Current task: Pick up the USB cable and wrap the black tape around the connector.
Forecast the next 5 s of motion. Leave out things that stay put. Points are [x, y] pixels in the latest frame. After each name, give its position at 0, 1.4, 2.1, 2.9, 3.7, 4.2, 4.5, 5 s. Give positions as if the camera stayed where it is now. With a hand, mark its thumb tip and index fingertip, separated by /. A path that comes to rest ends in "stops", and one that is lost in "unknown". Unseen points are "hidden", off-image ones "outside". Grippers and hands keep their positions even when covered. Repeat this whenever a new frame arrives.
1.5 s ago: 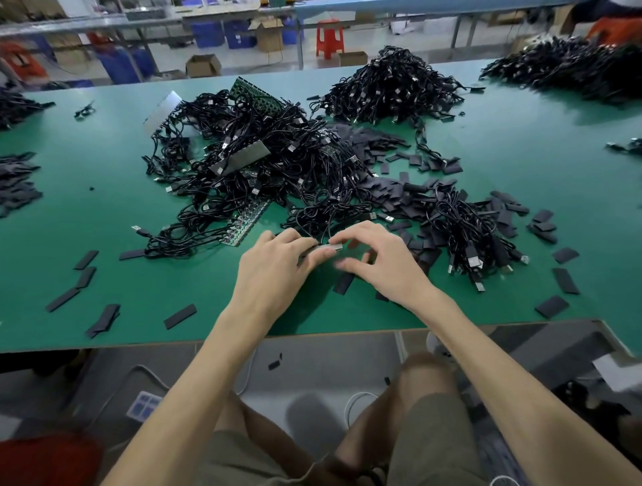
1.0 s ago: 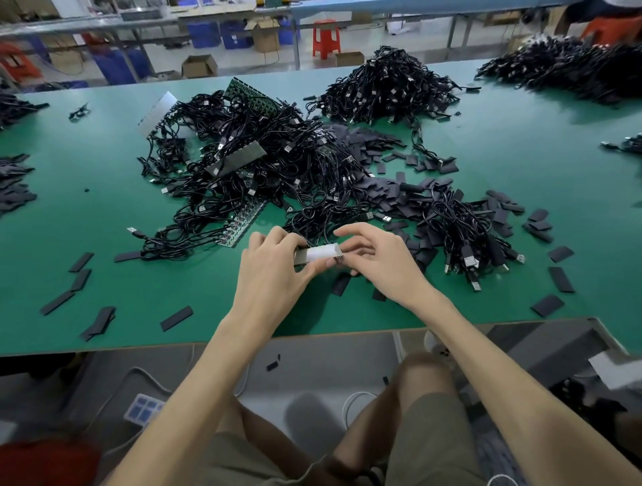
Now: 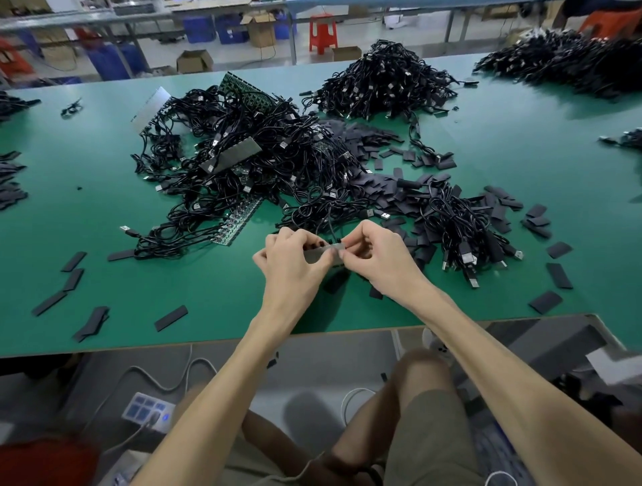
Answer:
silver circuit board panel: [319, 255] [238, 236] stops
left hand: [333, 243]/[324, 247] [319, 231]/[323, 213] [304, 227]/[318, 208] [329, 236]/[331, 214] [305, 231]/[304, 210] [350, 239]/[341, 240] [360, 250]/[346, 227] [343, 233]/[340, 216]
right hand: [340, 252]/[345, 250] [367, 216]/[364, 213] [348, 234]/[350, 234] [393, 207]/[385, 207] [390, 204]/[386, 197] [355, 243]/[338, 210] [352, 243]/[341, 208] [350, 238]/[340, 208]

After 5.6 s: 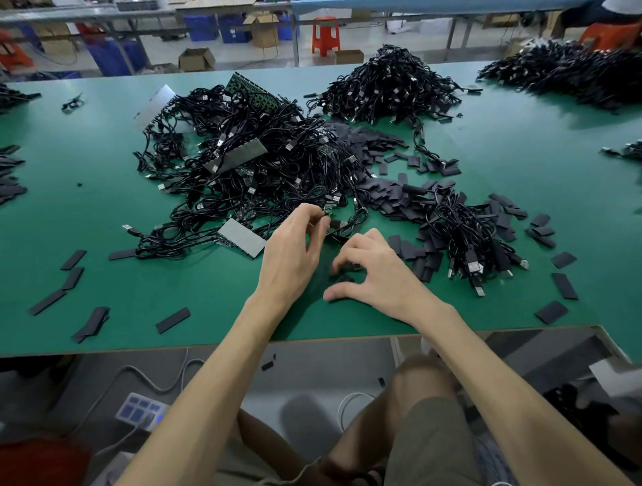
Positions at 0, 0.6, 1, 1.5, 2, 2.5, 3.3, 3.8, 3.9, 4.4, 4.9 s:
black bundled USB cable: [345, 225] [346, 230] [345, 233] [345, 235] [344, 235] [346, 236] stops
flat black sleeve: [344, 279] [381, 248] [369, 237] stops
left hand: [325, 219]/[321, 223] [322, 225]/[326, 219] [314, 243]/[331, 229] [309, 250]/[330, 232] [310, 249]/[330, 233] [311, 251]/[331, 234] [314, 249]/[333, 238] [317, 246]/[335, 239] [317, 246]/[335, 239] [337, 240]/[343, 232] [333, 240]/[337, 233]
right hand: [322, 295]/[334, 276] [350, 241]/[361, 243] [358, 241]/[354, 231] [354, 243]/[351, 231] [353, 244]/[355, 233] [356, 243]/[354, 232] [357, 241]/[354, 235] [354, 247]/[350, 238] [352, 249]/[349, 238] [354, 243]/[352, 233] [354, 243]/[353, 233]

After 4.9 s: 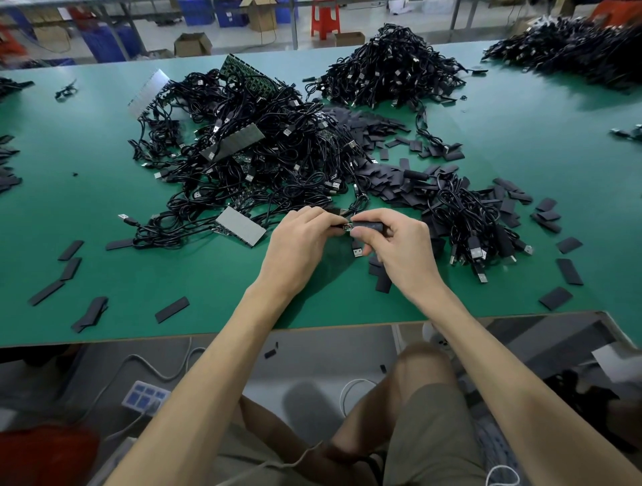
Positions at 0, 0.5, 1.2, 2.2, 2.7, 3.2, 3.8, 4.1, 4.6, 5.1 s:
black bundled USB cable: [348, 226] [349, 227] [349, 227] [349, 230] [348, 230] [348, 230] [348, 232] [348, 231] [337, 219] [397, 176]
flat black sleeve: [368, 227] [371, 229] [372, 230] [371, 229] [367, 231] [363, 224] [359, 224] [361, 223] [319, 216] [387, 188]
left hand: [333, 228]/[337, 221] [337, 227]/[347, 214] [345, 224]/[348, 225] [341, 221]/[343, 220] [338, 224]/[339, 222] [337, 223]/[336, 220] [339, 223]/[338, 221] [343, 225]/[341, 218] [310, 209]/[324, 200] [369, 180]/[385, 167]
right hand: [354, 230]/[353, 220] [355, 232]/[354, 224] [353, 232]/[350, 226] [353, 231]/[353, 223] [348, 235]/[351, 222] [352, 229]/[360, 219] [369, 211]/[360, 214] [378, 208]/[370, 204] [353, 218]/[350, 212] [346, 253]/[348, 247]

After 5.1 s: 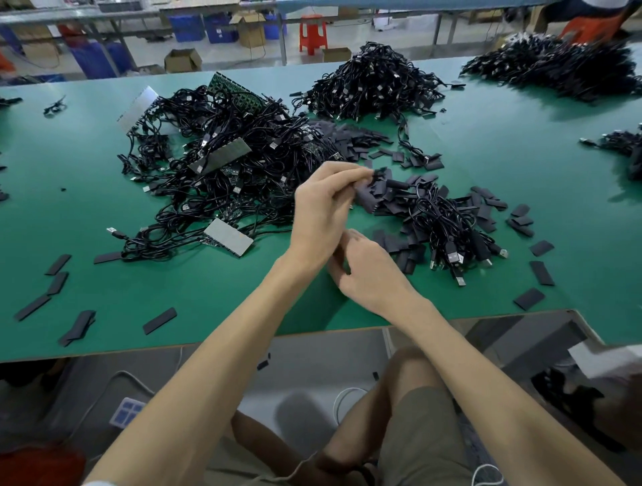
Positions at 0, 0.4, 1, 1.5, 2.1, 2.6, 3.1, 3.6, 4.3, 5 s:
silver circuit board panel: [229, 236] [229, 236] [229, 236] [229, 236] [280, 261] [298, 265] [301, 266] [311, 255] [307, 250] [310, 250]
black bundled USB cable: [373, 186] [433, 219] [442, 222] [440, 229] [440, 229] [440, 229] [440, 229] hidden hidden hidden
flat black sleeve: [366, 197] [440, 232] [432, 243] hidden hidden hidden hidden hidden hidden hidden
left hand: [350, 191]/[364, 178] [403, 217]/[429, 194] [412, 215]/[444, 197] [284, 206]/[302, 192] [300, 278]/[289, 234] [291, 251]/[292, 246] [311, 273]/[299, 249] [306, 251]/[302, 252] [308, 244]/[305, 243] [312, 245]/[307, 244]
right hand: [330, 261]/[332, 255] [338, 248]/[347, 264] [346, 247]/[347, 248] [335, 244]/[329, 227] [332, 251]/[327, 234] [327, 259]/[321, 243] [329, 260]/[321, 245] [330, 255]/[328, 250] [330, 252]/[327, 242] [330, 250]/[336, 253]

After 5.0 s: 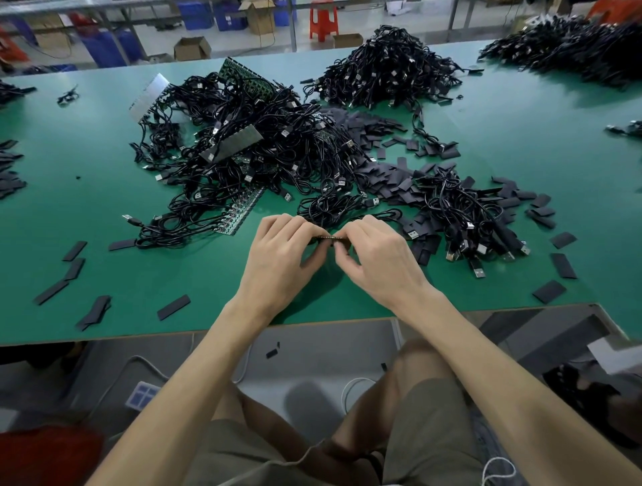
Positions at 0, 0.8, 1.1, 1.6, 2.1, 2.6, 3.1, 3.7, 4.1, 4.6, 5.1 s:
silver circuit board panel: [323, 238] [319, 243] [308, 248] [284, 245] [261, 241] [239, 238] [249, 256] stops
black bundled USB cable: hidden [343, 218] [341, 218] [337, 220] [372, 203] [376, 201] [357, 206] [357, 207] [368, 180] [334, 206] [334, 211]
left hand: [325, 234]/[319, 232] [326, 237]/[321, 239] [321, 234]/[315, 240] [313, 232]/[314, 223] [275, 239]/[282, 230] [293, 237]/[286, 223] [322, 213]/[317, 202] [279, 199]/[281, 182] [296, 213]/[281, 177] [302, 223]/[312, 201] [342, 227]/[344, 216]
right hand: [343, 239]/[349, 242] [343, 242]/[352, 249] [339, 243]/[350, 253] [350, 227]/[354, 233] [429, 192]/[417, 203] [422, 192]/[412, 197] [386, 199]/[377, 204] [395, 199]/[382, 203] [418, 192]/[406, 185] [369, 209]/[361, 202] [352, 224]/[357, 216]

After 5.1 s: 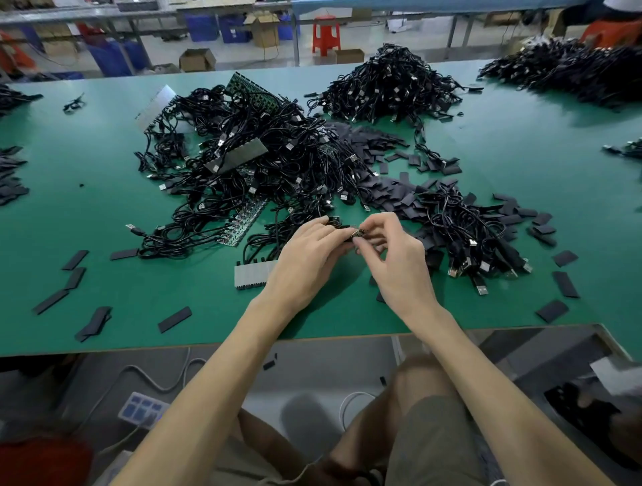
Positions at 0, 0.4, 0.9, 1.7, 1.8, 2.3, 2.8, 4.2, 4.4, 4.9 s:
flat black sleeve: [387, 276] [387, 276] [383, 256] [381, 244] [383, 245] [390, 246] [389, 244] [375, 252] [378, 253] [386, 249]
left hand: [347, 241]/[349, 230] [345, 240]/[344, 237] [345, 243]/[342, 241] [342, 242]/[342, 237] [343, 242]/[342, 239] [343, 241]/[343, 238] [344, 238]/[342, 237] [351, 250]/[349, 244] [351, 255]/[351, 244] [345, 246]/[347, 238]
right hand: [356, 238]/[362, 231] [377, 282]/[387, 261] [368, 257]/[380, 256] [374, 248]/[371, 239] [372, 249]/[368, 242] [371, 242]/[367, 251] [372, 243]/[368, 244] [362, 258]/[361, 249] [363, 255]/[361, 250] [368, 249]/[366, 248]

